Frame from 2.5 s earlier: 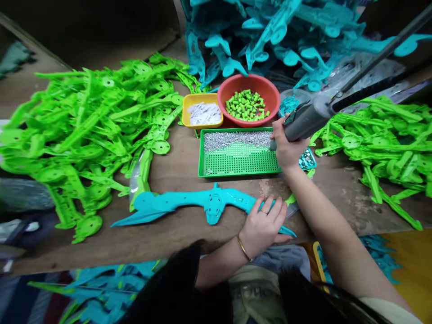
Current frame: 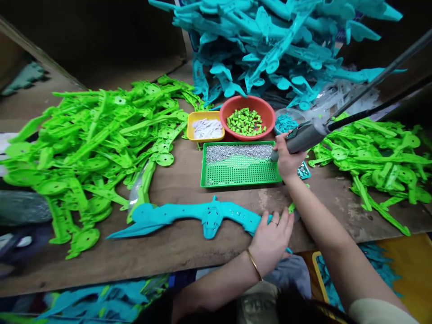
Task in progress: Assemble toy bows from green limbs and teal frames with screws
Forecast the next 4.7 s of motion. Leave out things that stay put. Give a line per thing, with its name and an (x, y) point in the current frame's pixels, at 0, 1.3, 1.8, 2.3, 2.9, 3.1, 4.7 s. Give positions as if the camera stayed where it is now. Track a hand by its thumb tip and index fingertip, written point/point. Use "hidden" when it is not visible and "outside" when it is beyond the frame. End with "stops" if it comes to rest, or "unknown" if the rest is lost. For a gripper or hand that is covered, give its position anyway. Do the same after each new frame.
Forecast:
teal toy bow with green limbs: (213, 217) (216, 215) (217, 219) (253, 249) (272, 213) (278, 210) (225, 242)
gray electric screwdriver: (304, 139) (362, 165) (326, 167) (334, 101) stops
left hand: (294, 253)/(293, 214) (291, 251)/(292, 213) (278, 246)/(279, 228) (332, 260)/(347, 247) (152, 193)/(124, 174) (161, 197)/(115, 177) outside
right hand: (278, 137)/(282, 135) (333, 162)/(332, 164) (310, 178)/(315, 167) (344, 272)/(358, 264) (361, 225)/(371, 206) (341, 217)/(340, 202) (320, 207)/(309, 190)

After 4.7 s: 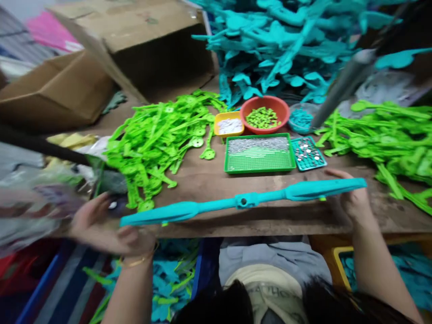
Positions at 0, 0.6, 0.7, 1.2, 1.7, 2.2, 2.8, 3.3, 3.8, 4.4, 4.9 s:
teal toy bow with green limbs: (246, 201) (243, 192) (235, 188) (227, 181) (274, 172) (305, 185) (312, 200) (310, 202) (302, 202) (246, 203) (195, 211)
left hand: (132, 232)/(106, 200) (315, 190)/(321, 169) (311, 189)/(310, 172) (291, 201)/(294, 185) (285, 191)/(283, 157) (189, 158)/(156, 146) (201, 205)/(193, 197) (217, 215)/(209, 202) (200, 214)/(197, 206) (220, 216)/(216, 198) unknown
right hand: (335, 184)/(325, 173) (345, 197)/(330, 178) (339, 212)/(318, 192) (352, 215)/(340, 192) (381, 213)/(386, 208) (423, 203)/(427, 201) (243, 219)/(239, 203) (227, 210)/(231, 205) (197, 213)/(201, 213) (287, 204)/(290, 194) (230, 113)/(229, 114)

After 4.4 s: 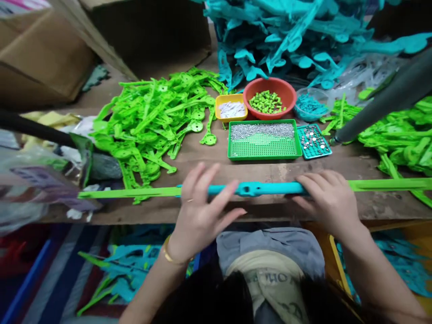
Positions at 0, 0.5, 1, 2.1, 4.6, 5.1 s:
teal toy bow with green limbs: (248, 189) (195, 197) (142, 205) (171, 202) hidden hidden
teal half frame with wires: hidden hidden hidden hidden (381, 256) (404, 272)
right hand: (290, 189)/(294, 179) (231, 94)/(229, 96) (227, 109)/(229, 109) (185, 182)/(189, 183) (360, 254)/(367, 259) (387, 273)/(392, 279)

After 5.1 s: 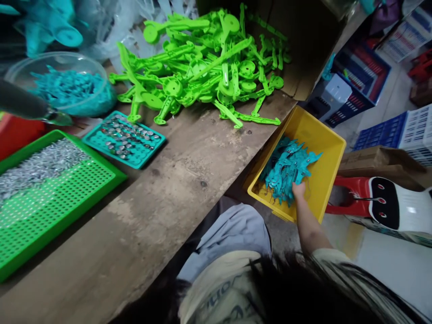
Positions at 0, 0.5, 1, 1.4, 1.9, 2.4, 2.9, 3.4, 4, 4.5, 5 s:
teal half frame with wires: (299, 169) (290, 162) (145, 187) (125, 222) (116, 244) (78, 271) (100, 257) (96, 260) (92, 259) (73, 288) (92, 273)
right hand: (294, 178)/(298, 178) (250, 201)/(266, 189) (159, 231)/(184, 192) (158, 229)/(169, 182) (148, 255)/(142, 255) (112, 232)/(104, 221) (141, 217)/(130, 207) (143, 228)/(136, 218) (139, 230)/(131, 211) (132, 225)/(129, 216) (163, 202)/(159, 189)

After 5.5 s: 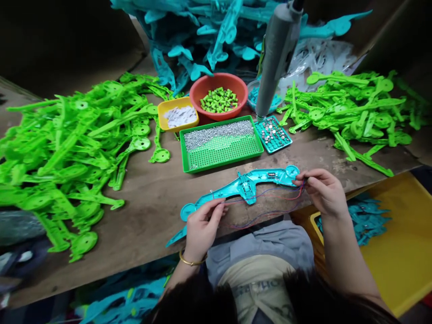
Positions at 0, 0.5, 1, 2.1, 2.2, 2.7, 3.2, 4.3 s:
teal half frame with wires: (245, 187) (247, 186) (245, 185) (262, 195) (263, 195) (266, 185) (262, 187) (261, 184)
left hand: (224, 206)/(226, 202) (223, 205)/(225, 202) (215, 206)/(218, 194) (273, 181)/(277, 165) (275, 178)/(279, 163) (285, 165)/(287, 159) (283, 164)/(285, 160) (285, 164)/(287, 157)
right hand: (308, 179)/(307, 175) (305, 179)/(300, 174) (269, 178)/(267, 172) (282, 175)/(282, 159) (283, 175)/(284, 159) (309, 149)/(298, 156) (305, 153)/(297, 159) (302, 156)/(297, 156)

